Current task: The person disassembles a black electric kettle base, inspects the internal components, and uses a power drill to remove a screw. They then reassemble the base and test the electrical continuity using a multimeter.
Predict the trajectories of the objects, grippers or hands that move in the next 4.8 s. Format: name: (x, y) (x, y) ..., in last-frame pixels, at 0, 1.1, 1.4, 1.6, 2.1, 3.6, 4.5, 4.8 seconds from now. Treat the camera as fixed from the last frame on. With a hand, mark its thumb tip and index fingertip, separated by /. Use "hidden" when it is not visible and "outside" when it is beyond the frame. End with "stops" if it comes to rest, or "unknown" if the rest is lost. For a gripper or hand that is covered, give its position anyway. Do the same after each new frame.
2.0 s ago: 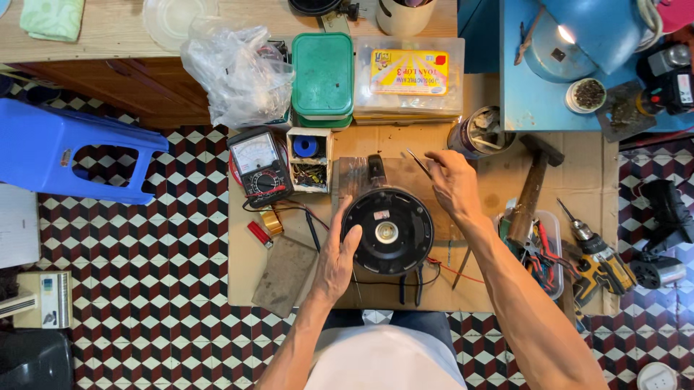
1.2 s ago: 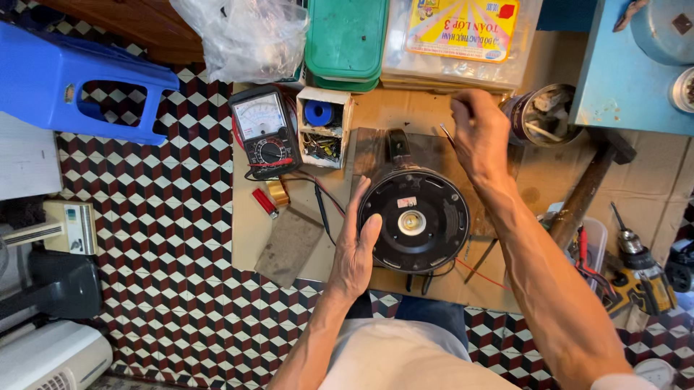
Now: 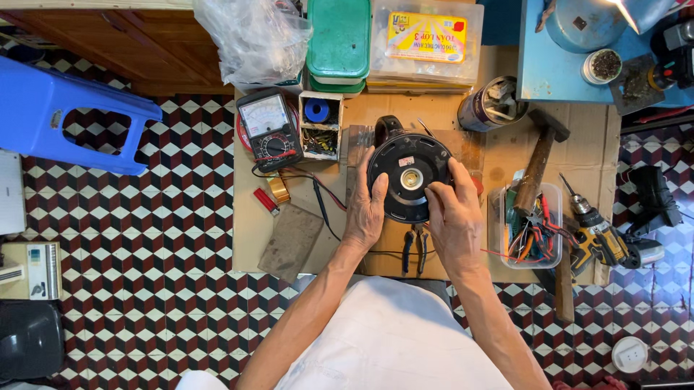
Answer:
black electric kettle: (411, 177) (409, 155) (408, 151) (408, 158) (411, 173) (419, 175) (411, 170) (412, 168)
left hand: (383, 175)/(371, 147) (379, 160)/(368, 142) (379, 157)/(370, 142) (378, 161)/(368, 145) (380, 177)/(367, 151) (386, 177)/(374, 149) (433, 207)/(363, 158) (433, 208)/(361, 152)
right hand: (430, 194)/(434, 184) (366, 111)/(346, 99) (356, 109)/(348, 99) (366, 103)/(362, 94) (440, 194)/(439, 186) (414, 220)/(421, 198) (591, 258)/(591, 264) (570, 238)/(576, 235)

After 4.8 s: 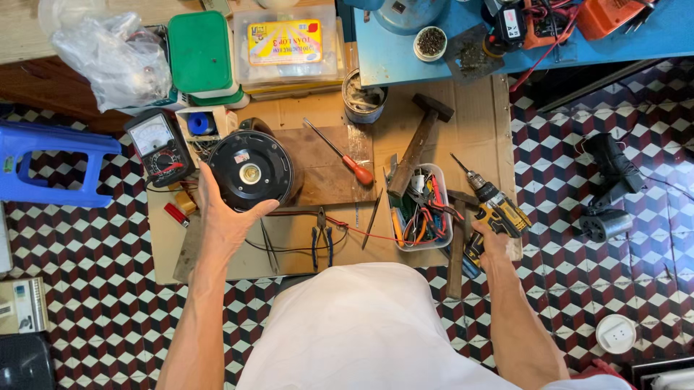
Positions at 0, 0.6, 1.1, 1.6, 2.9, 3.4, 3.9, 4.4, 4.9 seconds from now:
black electric kettle: (252, 171) (259, 169) (249, 177) (254, 181) stops
yellow and black cordless drill: (499, 211) (562, 230) (374, 203) (303, 194) (278, 193) (261, 172) (260, 168) (262, 166) (246, 162)
left hand: (276, 206)/(199, 162) (273, 210)/(214, 145) (271, 200)/(207, 156) (250, 181)/(215, 159) (244, 181)/(213, 161) (247, 179)/(219, 159) (243, 179)/(217, 159) (239, 179)/(215, 159) (232, 178)/(220, 155)
right hand: (476, 224)/(484, 221) (545, 262)/(560, 229) (361, 232)/(368, 205) (310, 231)/(318, 198) (304, 231)/(319, 207) (291, 207)/(301, 183) (286, 206)/(296, 175) (292, 206)/(298, 173) (277, 194)/(261, 146)

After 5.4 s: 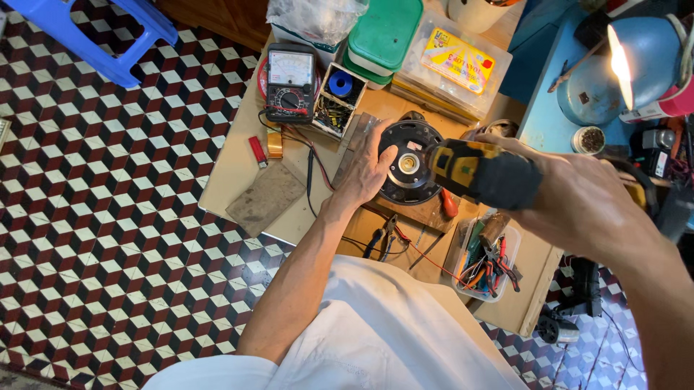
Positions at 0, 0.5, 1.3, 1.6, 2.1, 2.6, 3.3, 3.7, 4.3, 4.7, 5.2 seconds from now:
yellow and black cordless drill: (485, 173) (513, 194) (509, 196) (511, 197) (519, 200) (513, 198) (481, 191) (470, 188) (458, 186) (456, 184) (464, 180)
left hand: (394, 147)/(390, 118) (394, 147)/(390, 119) (394, 162)/(393, 122) (394, 169)/(390, 120) (387, 164)/(383, 120) (387, 167)/(380, 121) (387, 176)/(373, 118) (386, 177)/(369, 119) (386, 177)/(367, 118) (388, 176)/(367, 117) (392, 171)/(373, 118)
right hand: (502, 202)/(490, 145) (481, 226)/(481, 187) (478, 230)/(483, 197) (483, 233)/(489, 206) (484, 234)/(493, 200) (480, 234)/(487, 201) (467, 220)/(477, 213) (464, 222)/(484, 212) (461, 219)/(461, 163) (457, 215)/(459, 156) (463, 221)/(483, 200)

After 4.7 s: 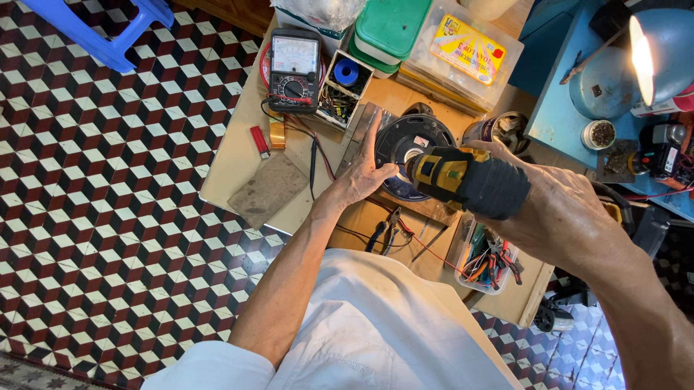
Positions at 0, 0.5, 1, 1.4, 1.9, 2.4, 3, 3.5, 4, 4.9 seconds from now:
black electric kettle: (415, 157) (415, 154) (430, 158) (429, 157) (426, 156) (422, 153) (418, 154) stops
yellow and black cordless drill: (470, 181) (477, 176) (558, 223) (556, 228) (554, 226) (548, 221) (571, 230) (597, 260) (601, 270) (507, 288)
left hand: (396, 170)/(376, 109) (400, 165)/(382, 110) (421, 149)/(417, 112) (420, 149)/(414, 112) (416, 147)/(410, 111) (411, 145)/(403, 110) (405, 148)/(392, 107) (396, 164)/(412, 173) (412, 177)/(422, 166) (426, 187)/(437, 184)
right hand: (469, 213)/(473, 152) (475, 219)/(496, 198) (517, 248)/(530, 215) (515, 254)/(530, 224) (516, 255)/(528, 225) (511, 249)/(522, 222) (522, 254)/(533, 232) (533, 279)/(554, 243) (535, 285)/(556, 248) (489, 301)/(498, 275)

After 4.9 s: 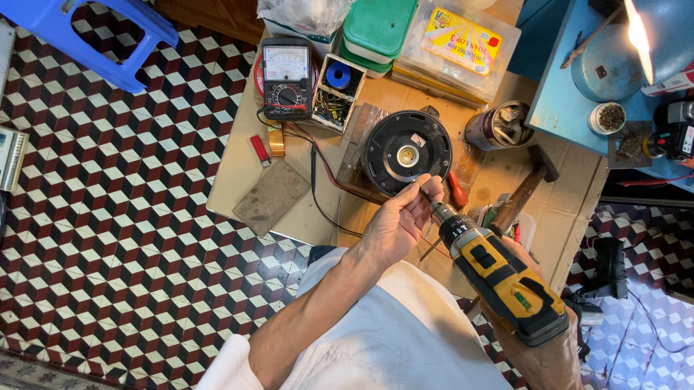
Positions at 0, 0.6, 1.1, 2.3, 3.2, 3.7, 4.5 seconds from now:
yellow and black cordless drill: (506, 281) (516, 248) (506, 205) (494, 211) (491, 203) (481, 209) (589, 305)
left hand: (417, 181)/(429, 178) (412, 181)/(425, 173) (375, 176)/(384, 172) (386, 153)/(367, 126) (384, 153)/(367, 128) (386, 151)/(368, 127) (396, 146)/(372, 120)
right hand: (488, 294)/(496, 267) (490, 276)/(501, 262) (485, 236)/(495, 219) (486, 244)/(488, 186) (478, 239)/(485, 178) (480, 237)/(481, 174) (582, 296)/(574, 292)

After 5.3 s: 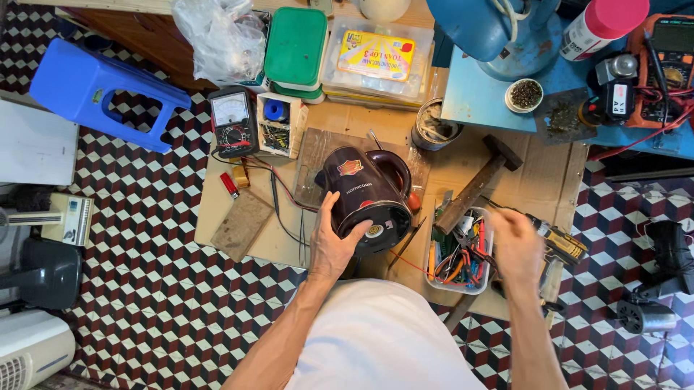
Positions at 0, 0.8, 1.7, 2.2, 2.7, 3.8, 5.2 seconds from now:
black electric kettle: (364, 198) (335, 190) (332, 189) (339, 188) (333, 190) (313, 207) (323, 186)
left hand: (368, 224)/(334, 192) (284, 177)/(300, 166) (331, 214)/(314, 185) (314, 212)/(295, 181) (320, 199)/(307, 164) (268, 210)/(265, 183) (287, 181)/(277, 151)
right hand: (497, 220)/(499, 216) (365, 225)/(369, 207) (360, 236)/(372, 218) (361, 236)/(372, 221) (354, 235)/(367, 220) (383, 195)/(377, 197) (365, 193)/(361, 202)

